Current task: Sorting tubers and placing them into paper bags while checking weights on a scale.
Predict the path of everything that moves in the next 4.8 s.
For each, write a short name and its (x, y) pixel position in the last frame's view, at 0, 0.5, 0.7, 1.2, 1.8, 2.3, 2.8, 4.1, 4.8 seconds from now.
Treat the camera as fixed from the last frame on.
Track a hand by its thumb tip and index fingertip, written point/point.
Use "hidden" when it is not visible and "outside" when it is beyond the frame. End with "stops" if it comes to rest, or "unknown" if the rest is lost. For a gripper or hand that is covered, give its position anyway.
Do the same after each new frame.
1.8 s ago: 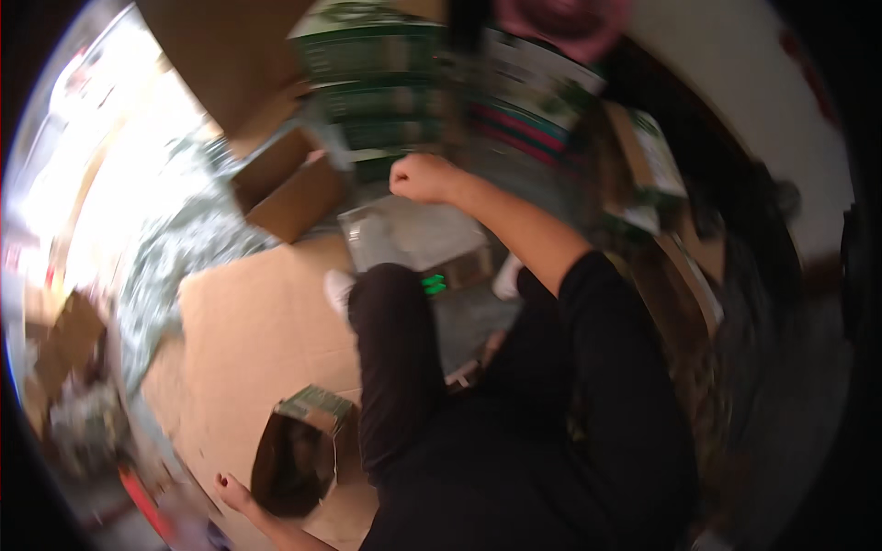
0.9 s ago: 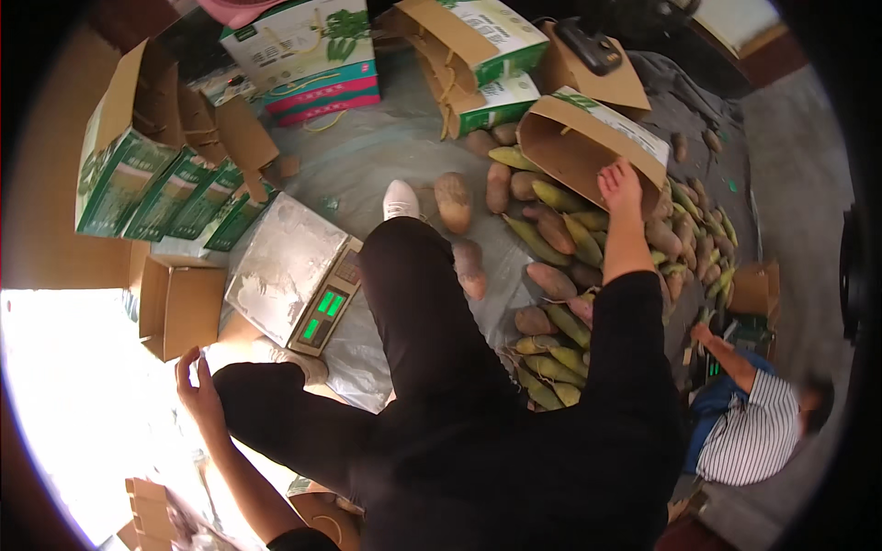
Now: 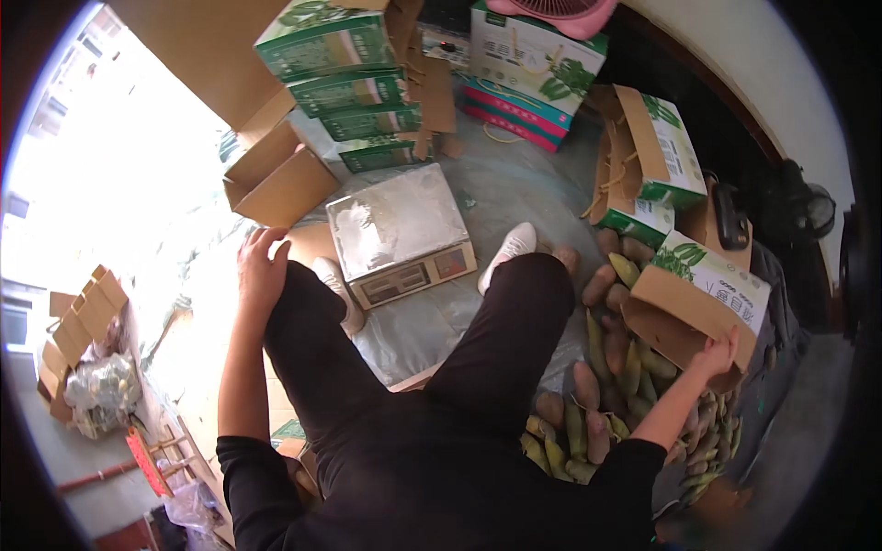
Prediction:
green and white open carton: (696, 310) (628, 136) (467, 124) (379, 189) (383, 209) stops
reddish-brown oblong tuber: (542, 330) (542, 330) (542, 330) (542, 330) (542, 330) (542, 330) (546, 323) (465, 157) (355, 235)
left hand: (286, 244)/(284, 233) (279, 253)/(276, 241) (273, 258)/(271, 248) (266, 261)/(262, 250) (296, 258)/(296, 236) (349, 248)/(354, 219) (340, 266)/(338, 259) (346, 269)/(354, 263) (346, 266)/(352, 256)
right hand: (724, 336)/(734, 328) (679, 195)/(668, 185) (535, 183)/(498, 178) (357, 250)/(354, 252) (566, 205)/(559, 190) (558, 368)/(557, 365) (527, 342)/(552, 339) (490, 198)/(479, 121) (352, 230)/(346, 196)

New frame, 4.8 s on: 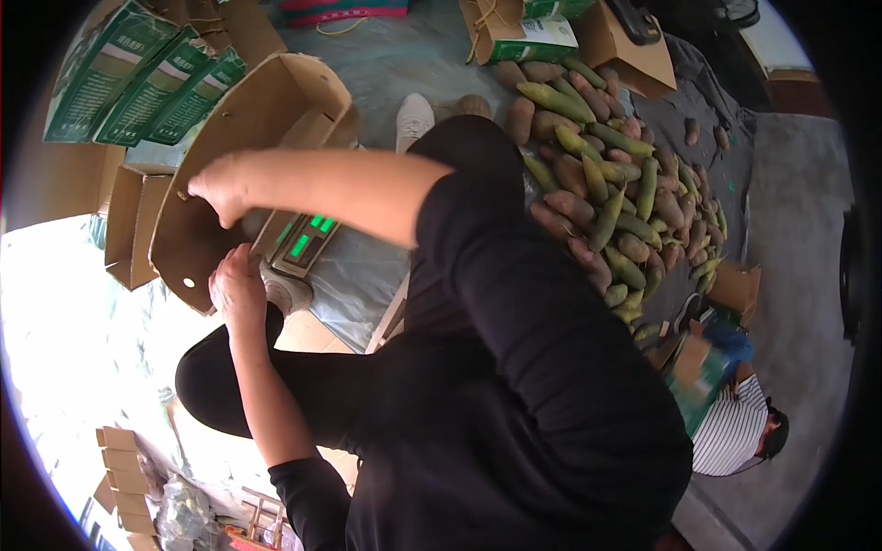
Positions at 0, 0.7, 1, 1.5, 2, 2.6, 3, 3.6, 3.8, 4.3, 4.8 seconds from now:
reddish-brown oblong tuber: (234, 227) (260, 188) stops
plump brown tuber: (536, 262) (536, 262) (523, 256) (525, 232) (419, 26) (251, 126) (301, 121) stops
tapered green tuber: (606, 220) (606, 220) (606, 220) (606, 220) (606, 220) (606, 220) (606, 220) (609, 205) (610, 211) (576, 171) (310, 55)
right hand: (228, 226)/(202, 196) (526, 219)/(527, 200) (526, 264)/(522, 240) (520, 247)/(530, 214) (434, 49)/outside (259, 146)/(260, 106) (301, 71)/(304, 44) (593, 219)/(613, 222) (588, 230)/(605, 233) (565, 194)/(567, 192) (411, 81)/(385, 32)

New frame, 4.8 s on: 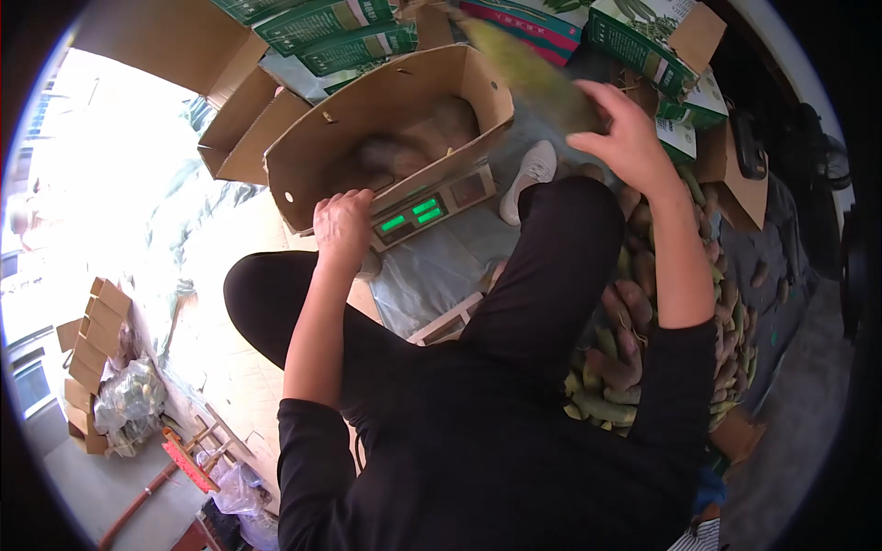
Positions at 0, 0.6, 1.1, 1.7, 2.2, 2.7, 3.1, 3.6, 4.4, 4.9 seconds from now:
tapered green tuber: (531, 76) (360, 171) hidden hidden (365, 182) (365, 182) hidden hidden hidden hidden
long brown tuber: (611, 369) (611, 369) (611, 369) (611, 369) (597, 367) (643, 207) (398, 83) (380, 171) stops
tapered pinkish tuber: (628, 344) (628, 344) (628, 344) (628, 344) (628, 344) (628, 344) (628, 344) (628, 344) (635, 362) (616, 345)
left hand: (360, 208)/(368, 204) (368, 206)/(371, 205) (359, 205)/(355, 193) (347, 204)/(348, 193) (359, 212)/(358, 200) (363, 208)/(364, 206) (360, 209)/(364, 199) (357, 208)/(357, 197) (304, 221)/(307, 192) (324, 225)/(325, 204)
right hand: (579, 136)/(574, 85) (386, 164)/(385, 143) (612, 152)/(609, 125) (576, 335)/(578, 326) (592, 350)/(603, 348) (634, 214)/(668, 185) (406, 101)/(439, 47) (620, 181)/(623, 167) (616, 334)/(628, 327) (609, 343)/(625, 332)

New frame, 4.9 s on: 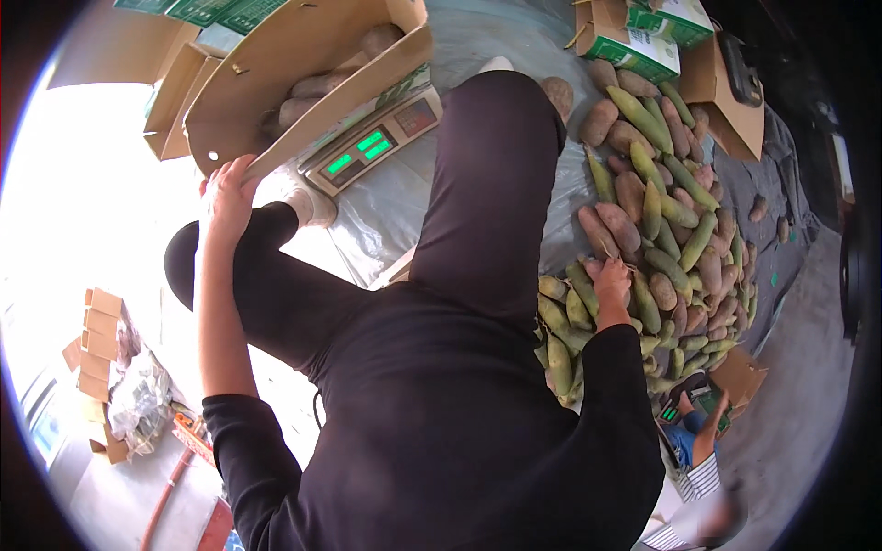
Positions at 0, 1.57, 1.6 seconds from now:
tapered pinkish tuber: (601, 274) (318, 75) (318, 75)
right hand: (593, 272)/(610, 260) (324, 6)/outside outside

